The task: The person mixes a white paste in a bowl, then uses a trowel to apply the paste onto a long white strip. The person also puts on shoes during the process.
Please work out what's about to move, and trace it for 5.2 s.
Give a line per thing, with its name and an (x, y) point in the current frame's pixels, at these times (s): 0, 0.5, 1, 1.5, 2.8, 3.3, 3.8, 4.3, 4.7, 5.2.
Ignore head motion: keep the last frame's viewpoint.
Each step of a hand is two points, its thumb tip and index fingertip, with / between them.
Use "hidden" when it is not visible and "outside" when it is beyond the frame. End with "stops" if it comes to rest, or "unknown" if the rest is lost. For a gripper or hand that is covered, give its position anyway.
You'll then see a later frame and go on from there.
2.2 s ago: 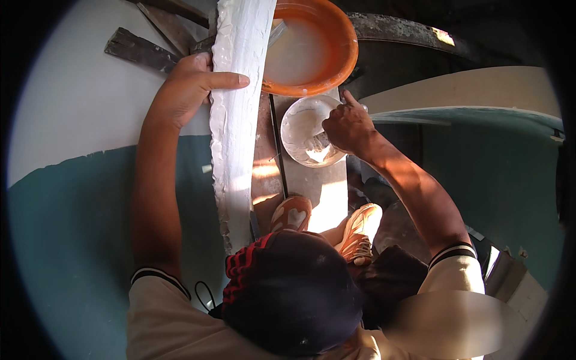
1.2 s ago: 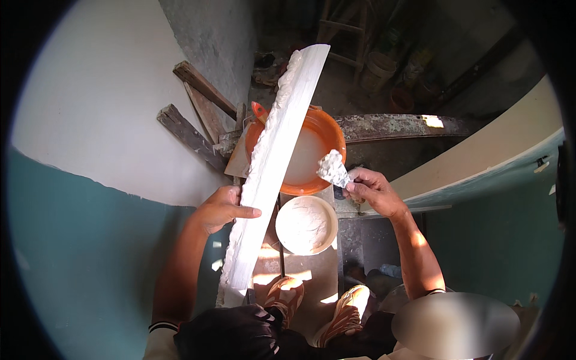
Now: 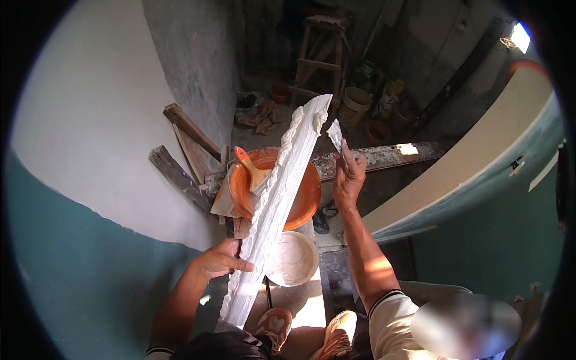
long white molding strip: (276, 200) (281, 201) (275, 197) (275, 202) (248, 244) (248, 244) (245, 243) (259, 208) (265, 204) (261, 199)
metal putty knife (trowel): (338, 142) (353, 120) (337, 149) (343, 133) (308, 254) (300, 271) (301, 262) (326, 154) (311, 149) (302, 183)
left hand: (253, 270)/(262, 246) (252, 273)/(262, 251) (254, 269)/(263, 248) (253, 268)/(262, 245) (249, 259)/(251, 239) (250, 260)/(251, 242) (247, 258)/(247, 243) (248, 261)/(253, 243) (251, 261)/(258, 243) (249, 260)/(257, 237)
right hand: (338, 158)/(342, 140) (348, 138)/(353, 119) (336, 170)/(340, 150) (338, 154)/(342, 134) (322, 254)/(323, 253) (308, 261)/(309, 261) (308, 258)/(305, 256) (328, 168)/(324, 164) (308, 163)/(311, 156) (305, 196)/(309, 188)

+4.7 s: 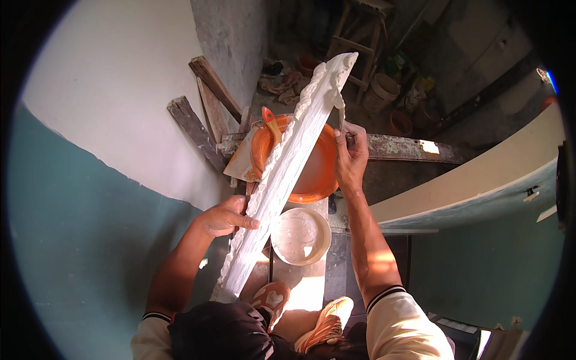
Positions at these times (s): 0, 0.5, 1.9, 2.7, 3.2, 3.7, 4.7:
long white molding strip: (284, 167) (280, 161) (255, 193) (258, 204) (258, 208) (256, 203) (280, 171)
metal putty knife (trowel): (341, 118) (326, 152) (335, 186) (312, 247) (315, 244) (306, 242) (323, 147)
left hand: (258, 225)/(268, 209) (257, 224)/(268, 202) (249, 218)/(258, 197) (255, 222)/(261, 202) (257, 221)/(262, 202) (257, 217)/(261, 200) (260, 219)/(274, 196)
right hand: (336, 132)/(339, 126) (326, 165)/(333, 158) (352, 203)/(347, 195) (322, 263)/(323, 254) (326, 238)/(326, 238) (315, 238)/(311, 237) (320, 162)/(325, 155)

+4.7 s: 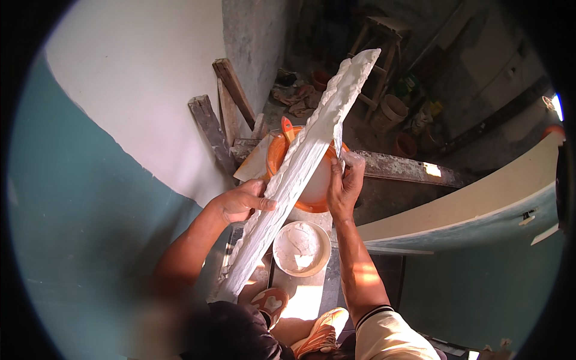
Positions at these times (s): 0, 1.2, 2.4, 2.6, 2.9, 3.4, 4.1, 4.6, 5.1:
long white molding strip: (299, 164) (291, 169) (266, 202) (266, 199) (265, 197) (274, 184) (314, 153) (310, 148) (258, 156)
metal putty knife (trowel): (338, 146) (329, 174) (311, 262) (303, 256) (300, 252) (317, 246) (341, 150) (342, 176) (329, 238)
left hand: (276, 206)/(289, 190) (273, 201)/(284, 182) (271, 199)/(276, 181) (271, 197)/(275, 179) (271, 195)/(273, 179) (275, 191)/(278, 174) (313, 156)/(320, 145) (310, 146)/(319, 138) (266, 133)/(277, 126)
right hand: (335, 160)/(340, 153) (341, 187)/(337, 188) (318, 259)/(324, 258) (309, 254)/(315, 253) (306, 250)/(309, 249) (325, 248)/(323, 246) (333, 169)/(344, 151) (337, 190)/(344, 175) (349, 251)/(335, 240)

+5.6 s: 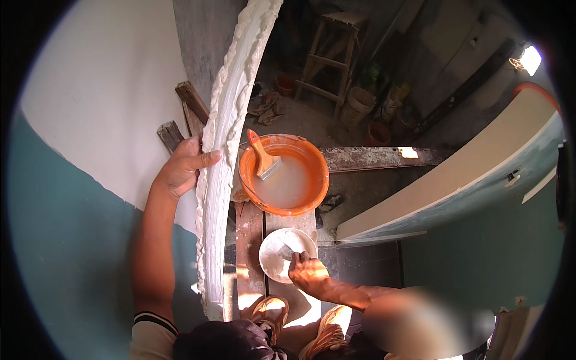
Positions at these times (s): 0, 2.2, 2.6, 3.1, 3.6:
long white molding strip: (221, 144) (225, 173) (237, 143) stops
metal putty knife (trowel): (288, 254) (289, 255) (287, 146) (267, 169) (268, 157)
left hand: (218, 154)/(225, 135) (230, 147)/(236, 136) (242, 113)/(248, 108) (243, 105)/(254, 103) (240, 110)/(253, 108)
right hand: (300, 274)/(300, 267) (300, 253)/(294, 252) (287, 172)/(285, 157) (276, 189)/(270, 174) (288, 164)/(279, 166)

